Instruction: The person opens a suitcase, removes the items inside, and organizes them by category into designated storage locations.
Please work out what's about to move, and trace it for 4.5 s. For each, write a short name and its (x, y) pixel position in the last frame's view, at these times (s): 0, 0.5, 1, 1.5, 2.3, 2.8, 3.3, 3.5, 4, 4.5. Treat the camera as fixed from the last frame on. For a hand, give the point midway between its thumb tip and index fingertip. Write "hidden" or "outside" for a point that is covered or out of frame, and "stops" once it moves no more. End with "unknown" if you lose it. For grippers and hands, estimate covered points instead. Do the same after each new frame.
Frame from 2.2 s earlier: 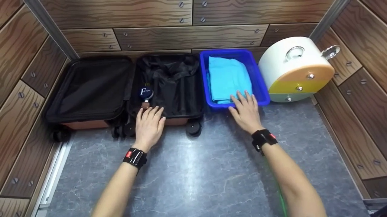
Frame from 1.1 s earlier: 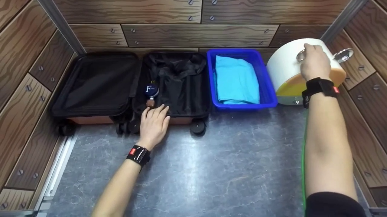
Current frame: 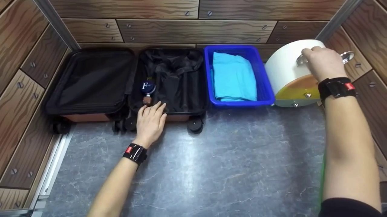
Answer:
white cosmetic organizer with colored drawers: (302, 73) (304, 82) (311, 96) (310, 116) (290, 136) (277, 136) (264, 133) (260, 131) (260, 132) (269, 133)
right hand: (309, 65) (315, 72) (320, 82) (311, 93) (285, 99) (269, 96) (257, 92) (254, 91) (252, 90) (266, 104)

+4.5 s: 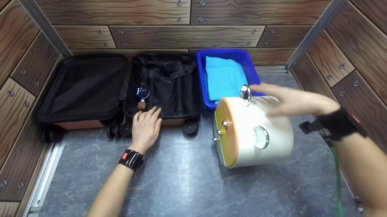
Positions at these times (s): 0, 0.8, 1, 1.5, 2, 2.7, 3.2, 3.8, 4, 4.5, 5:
left hand: (167, 116) (174, 115) (199, 118) (240, 125) (233, 126) (211, 127) (208, 128) (173, 101) (161, 94) (154, 95) (154, 95)
right hand: (258, 104) (274, 123) stops

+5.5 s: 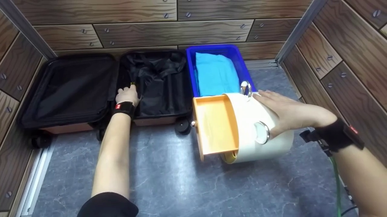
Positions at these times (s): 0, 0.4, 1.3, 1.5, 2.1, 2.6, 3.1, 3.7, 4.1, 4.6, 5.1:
round navy powder compact: (134, 98) (155, 84) (219, 116) (220, 127) (220, 131) (222, 128) (222, 128) (222, 128) hidden hidden hidden
left hand: (144, 97) (161, 90) (224, 120) (223, 130) (222, 133) (202, 113) (201, 127) (219, 124) (230, 123) (231, 123) (226, 131)

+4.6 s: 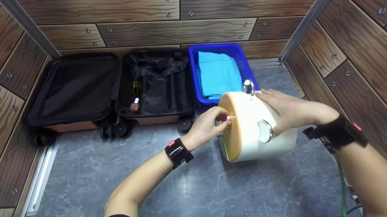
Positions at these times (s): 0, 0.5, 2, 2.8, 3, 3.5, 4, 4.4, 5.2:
small brown bottle with white cap: (135, 106) (135, 106) (135, 106) hidden hidden hidden (139, 101) (172, 86) (220, 125)
left hand: (234, 122) (229, 130) (202, 129) (148, 101) (145, 106) (147, 110) (145, 107) (178, 94) (218, 130)

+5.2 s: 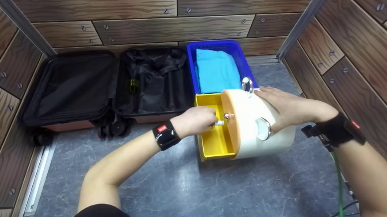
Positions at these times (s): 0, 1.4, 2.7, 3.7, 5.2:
left hand: (216, 128) (218, 129) (210, 129) (227, 128) (206, 136)

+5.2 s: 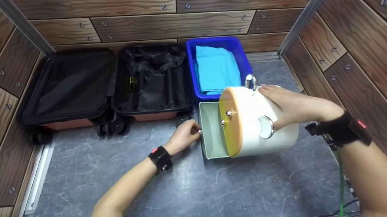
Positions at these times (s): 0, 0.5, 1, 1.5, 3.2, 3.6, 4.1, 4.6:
gold and black lipstick: (132, 83) (132, 83) (132, 83) hidden hidden hidden hidden (149, 88)
left hand: (205, 134) (200, 135) (187, 114) (157, 86) (148, 104) (145, 99) (145, 103) (155, 95)

